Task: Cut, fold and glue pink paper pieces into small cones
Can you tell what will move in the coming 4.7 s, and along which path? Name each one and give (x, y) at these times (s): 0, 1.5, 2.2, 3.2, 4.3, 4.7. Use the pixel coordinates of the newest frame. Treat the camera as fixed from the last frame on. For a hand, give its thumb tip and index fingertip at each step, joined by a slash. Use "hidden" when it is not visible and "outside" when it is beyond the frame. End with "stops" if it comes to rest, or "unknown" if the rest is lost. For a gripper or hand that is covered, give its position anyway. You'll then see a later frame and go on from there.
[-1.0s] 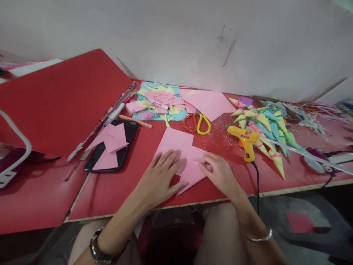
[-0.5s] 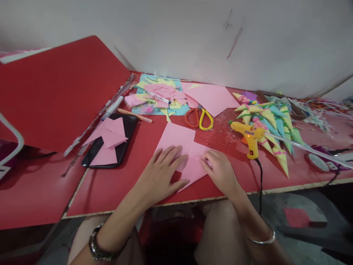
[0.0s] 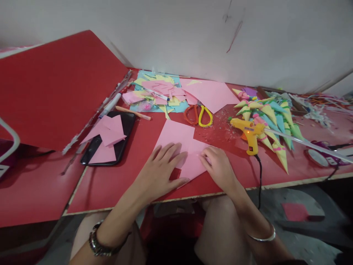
folded pink paper triangle: (193, 162) (193, 161) (192, 161) (195, 160) (200, 166) (195, 176)
right hand: (200, 155)/(202, 161) (201, 154)/(202, 161) (200, 154)/(201, 160) (211, 180)/(207, 167) (208, 191)/(198, 170) (202, 190)/(190, 175)

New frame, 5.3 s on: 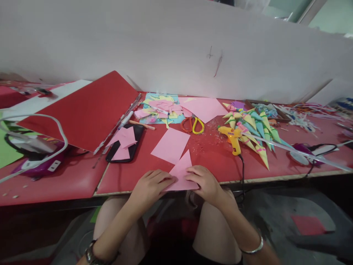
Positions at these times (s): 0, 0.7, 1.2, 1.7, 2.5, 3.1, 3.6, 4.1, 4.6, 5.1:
folded pink paper triangle: (182, 174) (181, 169) (183, 165) (181, 167) (180, 167) (179, 168) (185, 168) (188, 167) stops
left hand: (168, 185)/(176, 181) (171, 174)/(163, 180) (165, 180)/(180, 178) (147, 183)/(165, 182) (143, 189)/(163, 182) (152, 188)/(164, 181) (174, 170)/(180, 164) (181, 166)/(183, 155) (182, 166)/(182, 155) (181, 162)/(181, 161)
right hand: (188, 185)/(182, 180) (185, 173)/(188, 174) (184, 171)/(187, 173) (185, 171)/(187, 169) (209, 181)/(194, 176) (181, 175)/(175, 165) (193, 157)/(186, 163) (192, 155)/(189, 156) (194, 159)/(190, 159) (197, 154)/(191, 156)

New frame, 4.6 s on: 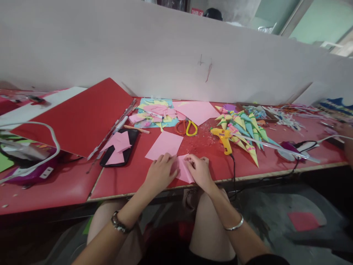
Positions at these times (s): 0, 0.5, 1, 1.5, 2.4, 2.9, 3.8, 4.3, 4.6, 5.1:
folded pink paper triangle: (182, 169) (183, 169) (180, 165) (182, 163) (178, 164) (177, 165) (176, 165) (176, 164) (180, 160) (180, 160)
left hand: (177, 169)/(177, 158) (175, 165)/(175, 163) (172, 164)/(173, 161) (167, 177)/(175, 172) (166, 171)/(162, 180) (165, 170)/(162, 180) (164, 177)/(175, 165) (161, 177)/(178, 163) (159, 177)/(177, 162) (158, 179)/(177, 163)
right hand: (188, 162)/(184, 161) (191, 156)/(185, 159) (182, 177)/(181, 159) (188, 175)/(182, 175) (183, 163)/(186, 169) (183, 162)/(186, 167) (183, 161)/(185, 165) (183, 160)/(183, 160) (169, 186)/(162, 181) (188, 176)/(186, 171)

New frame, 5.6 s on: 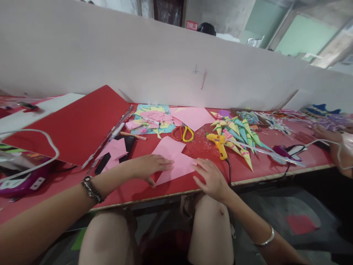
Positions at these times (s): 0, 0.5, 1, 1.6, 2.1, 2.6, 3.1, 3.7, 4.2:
folded pink paper triangle: (178, 166) (174, 172) (172, 177) (177, 176) (178, 173) (177, 174) (179, 172) (175, 176) (175, 175)
left hand: (152, 186)/(173, 169) (171, 203)/(174, 178) (166, 191)/(175, 187) (167, 192)/(172, 189) (171, 188)/(167, 191) (168, 184)/(160, 194) (163, 188)/(177, 181) (143, 201)/(165, 195) (145, 201)/(165, 194)
right hand: (195, 176)/(189, 165) (183, 203)/(172, 183) (181, 185)/(177, 186) (187, 186)/(180, 187) (181, 185)/(183, 186) (180, 178)/(186, 182) (180, 176)/(186, 180) (183, 177)/(180, 167) (189, 187)/(178, 186)

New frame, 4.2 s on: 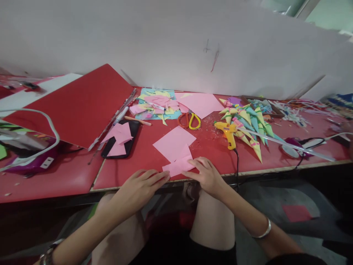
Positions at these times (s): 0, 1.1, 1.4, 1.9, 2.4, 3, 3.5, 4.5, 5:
pink paper strip: hidden hidden hidden hidden hidden hidden hidden (197, 155) (205, 158)
left hand: (149, 185)/(169, 179) (158, 186)/(168, 180) (166, 168)/(172, 164) (171, 158)/(175, 155) (176, 158)/(179, 149) stops
right hand: (194, 174)/(182, 173) (186, 170)/(176, 157) (190, 158)/(186, 161) (191, 145)/(180, 150) (191, 145)/(186, 143) (192, 148)/(186, 149) (192, 149)/(186, 151) (199, 152)/(194, 153) (207, 154)/(202, 155)

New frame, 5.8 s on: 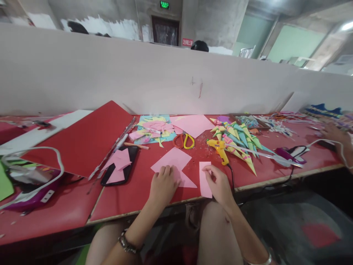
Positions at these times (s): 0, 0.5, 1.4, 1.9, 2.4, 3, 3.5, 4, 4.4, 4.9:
folded pink paper triangle: (181, 179) (179, 183) (170, 162) (155, 150) (150, 151) (139, 137) (136, 106) (126, 91) (120, 90) (122, 90)
pink paper strip: (205, 180) (182, 161) (171, 171) stops
red and yellow scissors: (184, 140) (184, 140) (184, 140) (184, 140) (181, 138) (184, 129) (185, 132) (177, 142) (174, 143) (174, 143)
left hand: (178, 180)/(175, 168) (181, 183)/(171, 164) (168, 165)/(167, 169) unknown
right hand: (207, 173)/(202, 173) (183, 154)/(179, 152) (168, 153)/(165, 155) (158, 150)/(159, 161) (180, 143)/(182, 142) (178, 139)/(179, 135) (173, 136)/(180, 139) (175, 145)/(176, 151) (171, 151)/(178, 155) (171, 152)/(178, 155)

